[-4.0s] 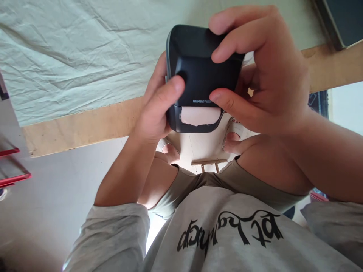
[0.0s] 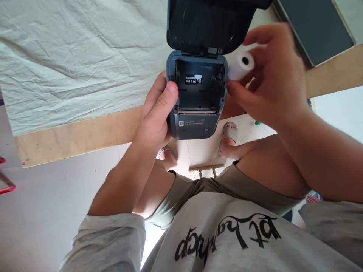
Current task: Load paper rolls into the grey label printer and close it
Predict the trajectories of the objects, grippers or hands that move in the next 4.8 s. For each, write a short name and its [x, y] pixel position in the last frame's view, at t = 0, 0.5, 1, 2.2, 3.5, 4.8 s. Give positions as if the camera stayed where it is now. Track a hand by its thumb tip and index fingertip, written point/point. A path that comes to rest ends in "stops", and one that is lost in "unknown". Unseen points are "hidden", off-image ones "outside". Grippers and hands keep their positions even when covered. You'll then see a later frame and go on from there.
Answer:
grey label printer: [197, 91] [224, 82] [224, 79] [229, 87] [226, 84] [228, 85]
thick white paper roll with narrow core: [240, 66] [243, 59] [247, 50] [231, 112] [224, 111] [225, 88]
left hand: [169, 77]/[189, 70] [209, 61]/[218, 67] [206, 70]/[216, 64] [225, 115]/[208, 47] [192, 81]/[208, 85] [215, 81]/[221, 70]

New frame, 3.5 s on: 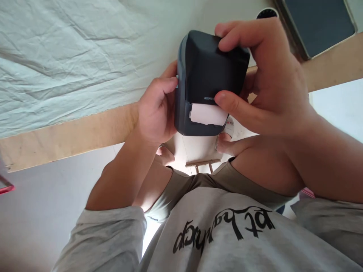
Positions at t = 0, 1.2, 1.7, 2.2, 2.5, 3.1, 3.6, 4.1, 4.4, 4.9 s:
thin white paper roll with wide black core: [267, 16] [267, 16] [267, 16] [267, 16] [267, 16] outside [234, 131] [252, 62] [236, 54] [205, 87]
thick white paper roll with narrow core: [208, 114] [211, 86] [262, 55] [336, 10] [289, 30] [276, 45] stops
left hand: [175, 79]/[191, 84] [195, 82]/[204, 68] [190, 73]/[198, 67] [189, 71]/[199, 77] [190, 71]/[199, 71] [188, 74]/[195, 69] [185, 65]/[194, 69] [194, 78]/[204, 69] [195, 79]/[203, 68] [200, 96]/[193, 48]
right hand: [221, 100]/[219, 51] [222, 82]/[219, 71] unknown

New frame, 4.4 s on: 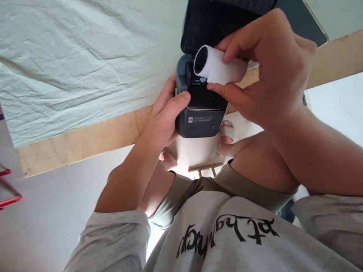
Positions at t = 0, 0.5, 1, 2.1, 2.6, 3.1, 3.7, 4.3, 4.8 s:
grey label printer: [202, 92] [198, 91] [201, 91] [205, 91] [202, 89] [199, 92] [203, 91] [201, 91] [194, 87]
thin white paper roll with wide black core: [220, 65] [198, 93] [203, 96] [205, 115] [197, 114] [192, 115] [209, 93] [212, 85] [251, 43]
left hand: [188, 86]/[196, 77] [193, 100]/[185, 63] [196, 115]/[183, 61] [180, 81]/[195, 82] [173, 76]/[190, 88] [170, 82]/[179, 96] [192, 86]/[200, 80] [182, 78]/[201, 81] [163, 68]/[199, 70]
right hand: [212, 88]/[222, 63] [204, 115]/[206, 107] [302, 14]/outside [211, 87]/[210, 61] [208, 115]/[210, 42] [207, 122]/[201, 53] [225, 74]/[228, 71] [218, 100]/[211, 74] [248, 54]/[249, 50]

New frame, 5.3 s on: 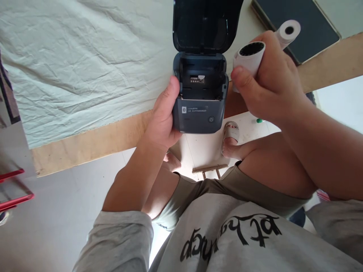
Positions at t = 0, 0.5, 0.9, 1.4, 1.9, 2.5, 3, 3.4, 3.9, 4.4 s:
grey label printer: [200, 89] [201, 90] [202, 89] [203, 90] [206, 92] [206, 92] [207, 92] [206, 91] [206, 93] [209, 99]
thin white paper roll with wide black core: [247, 63] [238, 64] stops
thick white paper roll with narrow core: [285, 35] [285, 35] [282, 39] [272, 42] [220, 71] [208, 95] [210, 98] [209, 107] [209, 116] [209, 124]
left hand: [171, 70]/[206, 71] [169, 72]/[204, 73] [168, 74]/[205, 72] [175, 73]/[206, 76] [188, 78]/[204, 76] [193, 94]/[193, 72] [203, 118]/[188, 63] [203, 115]/[185, 62] [183, 89]/[195, 71] [194, 96]/[203, 78]
right hand: [233, 72]/[245, 64] [258, 72]/[266, 19] [262, 67]/[271, 20] [260, 68]/[264, 20] [221, 90]/[219, 60] [215, 116]/[221, 113] unknown

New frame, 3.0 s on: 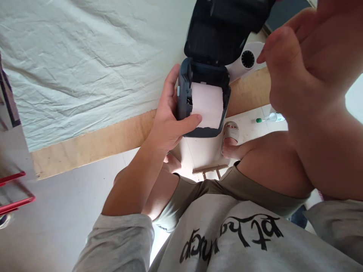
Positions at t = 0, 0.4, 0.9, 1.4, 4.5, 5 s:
grey label printer: [204, 94] [203, 93] [203, 95] [206, 101] [194, 94] [197, 93]
thick white paper roll with narrow core: [207, 100] [206, 109] [205, 118] [206, 126] hidden [271, 44]
left hand: [200, 120]/[185, 65] [201, 117]/[182, 64] [179, 92]/[191, 73] [190, 98]/[200, 80] [168, 79]/[194, 81] [166, 77]/[199, 74]

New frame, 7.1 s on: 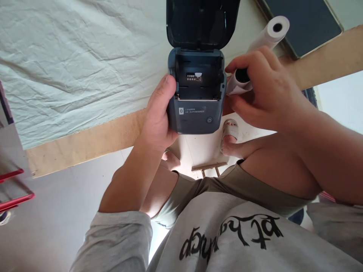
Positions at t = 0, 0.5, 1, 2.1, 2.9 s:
grey label printer: [196, 88] [198, 87] [196, 90] [203, 92] [201, 96]
thin white paper roll with wide black core: [239, 81] [236, 78] [214, 67] [206, 113] [202, 120]
left hand: [172, 69]/[196, 73] [179, 74]/[199, 68] [180, 75]/[191, 74] [203, 106]/[191, 64] [191, 92]/[195, 82]
right hand: [237, 98]/[227, 73] [239, 93]/[226, 70] [219, 86]/[213, 62] unknown

